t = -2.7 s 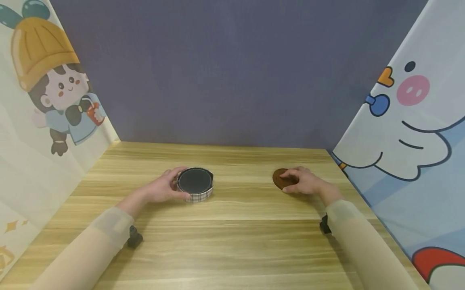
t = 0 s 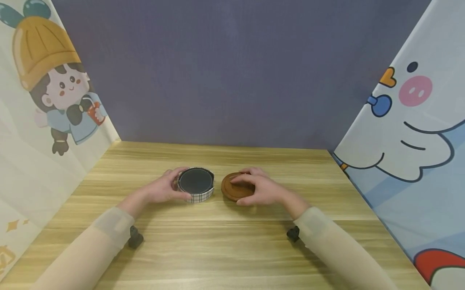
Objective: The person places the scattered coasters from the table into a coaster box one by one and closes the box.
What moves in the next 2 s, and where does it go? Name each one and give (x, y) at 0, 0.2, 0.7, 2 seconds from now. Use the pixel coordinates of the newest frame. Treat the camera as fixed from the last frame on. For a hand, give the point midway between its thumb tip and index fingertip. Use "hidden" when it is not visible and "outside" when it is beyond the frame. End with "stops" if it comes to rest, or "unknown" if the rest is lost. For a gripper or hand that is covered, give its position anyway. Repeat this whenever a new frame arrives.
round brown wooden coaster: (238, 187) (232, 185) (218, 180) (195, 179)
right hand: (236, 193) (230, 192) (215, 187) (193, 185)

